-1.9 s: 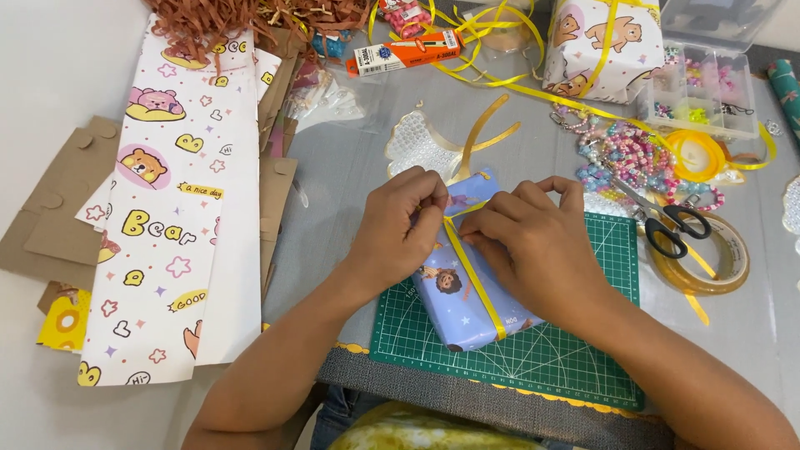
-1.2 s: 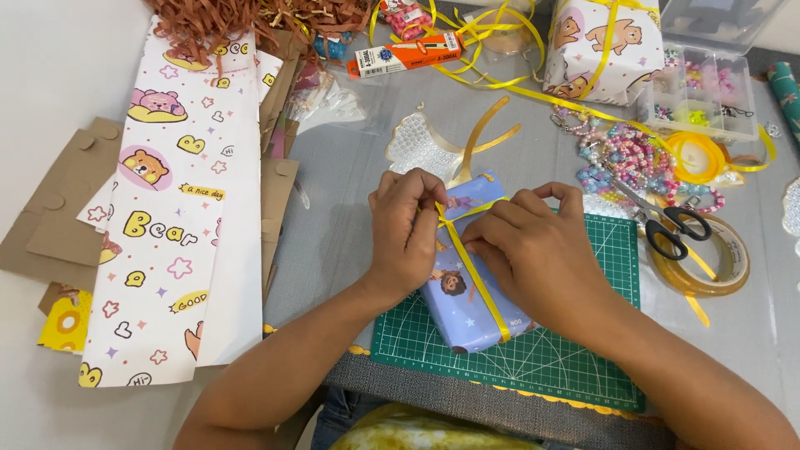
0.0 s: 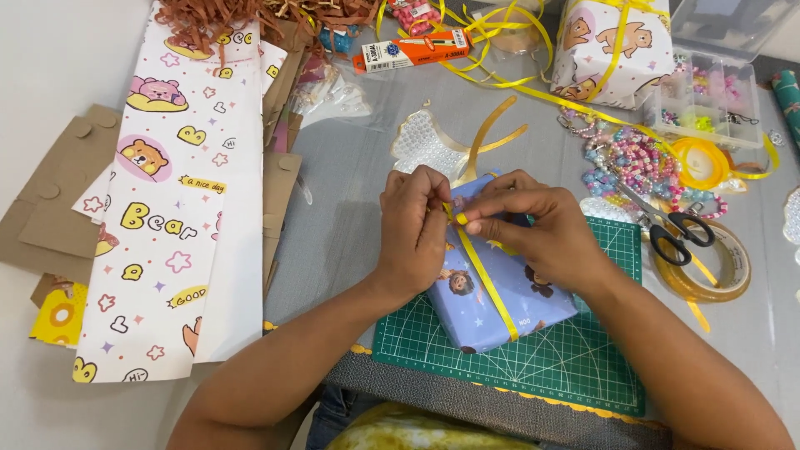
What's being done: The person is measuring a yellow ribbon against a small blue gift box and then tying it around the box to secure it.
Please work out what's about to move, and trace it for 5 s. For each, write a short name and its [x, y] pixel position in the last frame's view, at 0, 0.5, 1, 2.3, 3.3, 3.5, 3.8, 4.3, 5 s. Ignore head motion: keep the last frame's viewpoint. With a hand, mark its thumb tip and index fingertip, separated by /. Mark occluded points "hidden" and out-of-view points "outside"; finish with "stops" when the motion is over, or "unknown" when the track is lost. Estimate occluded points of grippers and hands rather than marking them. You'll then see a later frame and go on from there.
left hand: [437, 209]/[448, 208] [434, 212]/[446, 207] [434, 209]/[445, 207] [435, 228]/[443, 236] [434, 196]/[440, 194] [424, 201]/[438, 210] [430, 204]/[435, 220] [425, 223]/[416, 235] [463, 216]/[462, 213]
right hand: [468, 226]/[465, 219] [459, 217]/[453, 206] [454, 217]/[465, 204] [460, 215]/[460, 207] [461, 219]/[458, 213] [464, 219]/[461, 212] [461, 210]/[458, 206] stops

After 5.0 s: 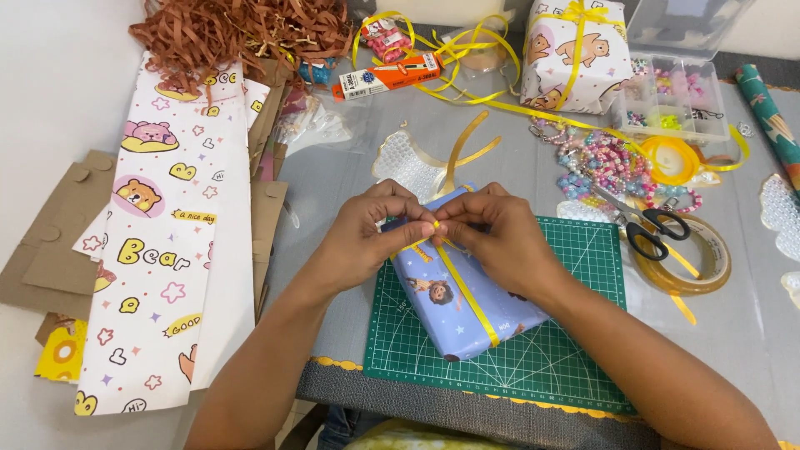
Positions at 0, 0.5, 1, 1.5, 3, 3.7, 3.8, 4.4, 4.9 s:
left hand: [435, 230]/[436, 227] [439, 232]/[442, 219] [433, 224]/[410, 195] [434, 232]/[427, 225] [433, 234]/[426, 236] [430, 236]/[430, 236] [426, 234]/[429, 234] [426, 231]/[430, 246] [426, 236]/[427, 248]
right hand: [436, 223]/[431, 221] [442, 220]/[437, 222] [445, 230]/[436, 229] [444, 218]/[439, 225] [442, 239]/[436, 227] [449, 225]/[443, 230] [450, 227]/[443, 233] [436, 248]/[441, 239] [438, 237]/[440, 218]

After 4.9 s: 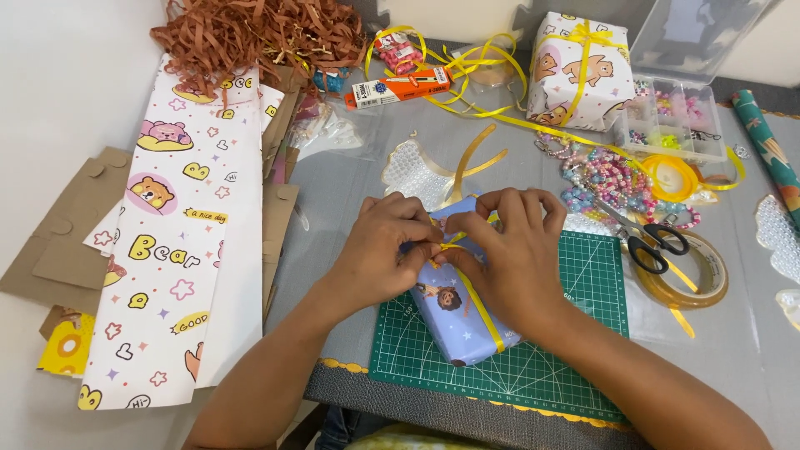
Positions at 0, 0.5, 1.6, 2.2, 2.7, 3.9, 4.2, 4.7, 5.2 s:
left hand: [437, 242]/[438, 254] [431, 238]/[437, 240] [447, 239]/[434, 237] [437, 241]/[435, 237] [435, 245]/[434, 241] [439, 252]/[431, 250] [423, 245]/[432, 236] [439, 256]/[437, 254] [431, 240]/[435, 247]
right hand: [448, 244]/[451, 226] [455, 232]/[462, 246] [463, 226]/[448, 215] [453, 231]/[448, 226] [449, 238]/[447, 234] [455, 230]/[454, 228] [468, 209]/[455, 200] [452, 213]/[438, 211] [450, 216]/[446, 214]

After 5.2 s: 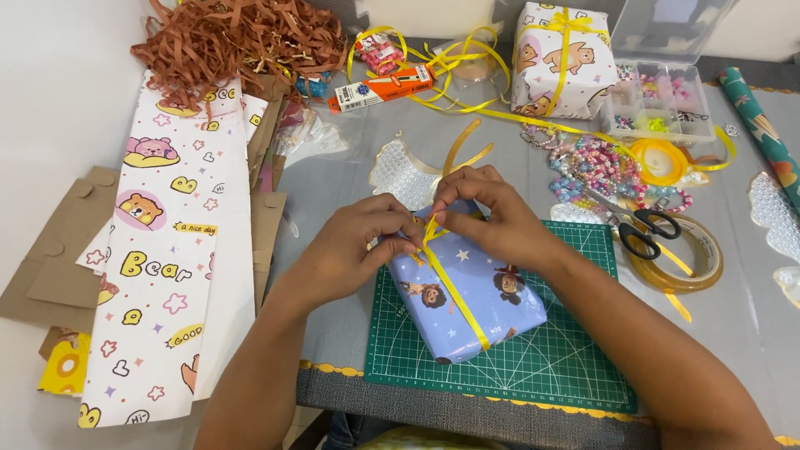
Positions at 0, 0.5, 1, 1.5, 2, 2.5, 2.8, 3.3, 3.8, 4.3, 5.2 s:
blue wrapped gift box: [465, 281] [463, 283] [479, 246] stops
yellow ribbon piece: [426, 243] [425, 248] [462, 203] [462, 204] [462, 202] [461, 203] [461, 203] [459, 207] [463, 204] [460, 206] [460, 215]
left hand: [417, 240]/[421, 247] [418, 299]/[402, 215] [430, 221]/[441, 174] [450, 211]/[453, 201] [451, 205]/[453, 193] [448, 204]/[451, 198] [444, 203]/[448, 203] [444, 205]/[449, 210] [455, 208]/[451, 207] [450, 204]/[453, 200] [474, 252]/[488, 201]
right hand: [436, 214]/[431, 212] [455, 203]/[443, 195] [516, 178]/[506, 169] [483, 192]/[479, 177] [476, 187]/[475, 181] [475, 186]/[481, 183] [473, 190]/[473, 160] [471, 188]/[483, 163] [488, 181]/[478, 166] [484, 209]/[481, 192] [506, 217]/[503, 210]

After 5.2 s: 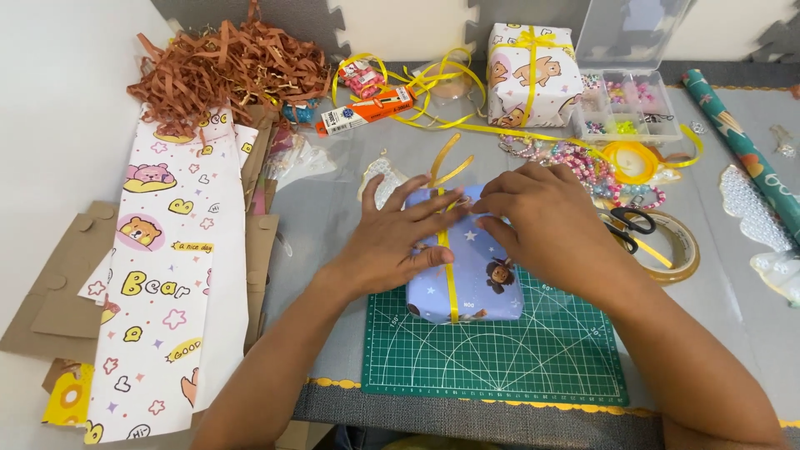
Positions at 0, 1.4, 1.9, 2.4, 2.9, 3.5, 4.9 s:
blue wrapped gift box: [464, 254] [478, 225] [467, 223] [442, 274] [547, 39] [542, 35] [521, 167]
yellow ribbon piece: [441, 222] [458, 181] [480, 183] [477, 256] [567, 55] [558, 41] [531, 143]
left hand: [456, 255]/[468, 208] [457, 269]/[401, 192] [386, 261]/[404, 173] [382, 221]/[352, 147] [382, 198]/[357, 182] [389, 212]/[369, 186] [469, 204]/[478, 172]
right hand: [485, 221]/[482, 215] [522, 210]/[512, 215] [577, 242]/[547, 190] [506, 296]/[495, 243] [538, 79]/[545, 96] [528, 60]/[555, 96] [569, 162]/[577, 159]

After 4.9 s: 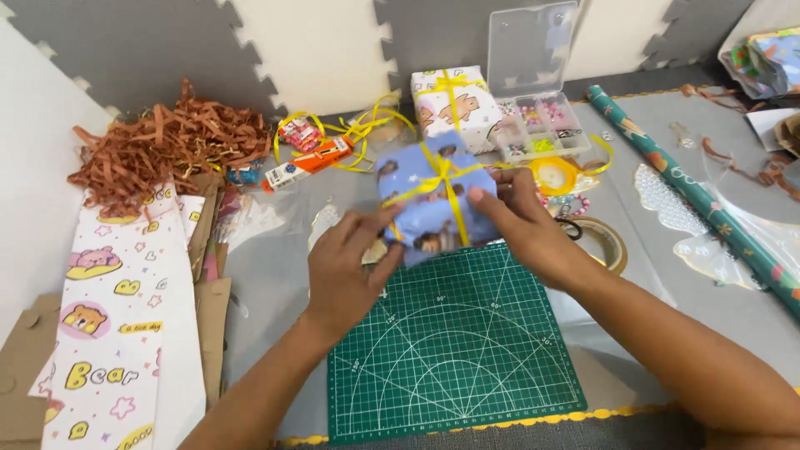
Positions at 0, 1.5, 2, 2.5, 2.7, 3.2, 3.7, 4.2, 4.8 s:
blue wrapped gift box: [440, 198] [413, 311] [410, 315] [402, 266] [402, 267] [406, 260] [391, 264] [372, 259] [365, 262]
yellow ribbon piece: [444, 175] [423, 298] [420, 307] [418, 281] [415, 287] [419, 273] [404, 279] [384, 274] [377, 280]
left hand: [400, 239]/[400, 209] [367, 359]/[363, 351] [336, 373]/[340, 371] [362, 340]/[329, 283] [345, 331]/[338, 292] [357, 326]/[359, 325] [370, 342]/[344, 301] [339, 331]/[333, 315] [326, 324]/[314, 318]
right hand: [478, 188]/[491, 182] [397, 379]/[410, 385] [394, 397]/[396, 385] [390, 336]/[370, 330] [415, 301]/[401, 295] [394, 321]/[391, 301] [440, 337]/[436, 222] [436, 307]/[430, 251] [405, 313]/[400, 298]

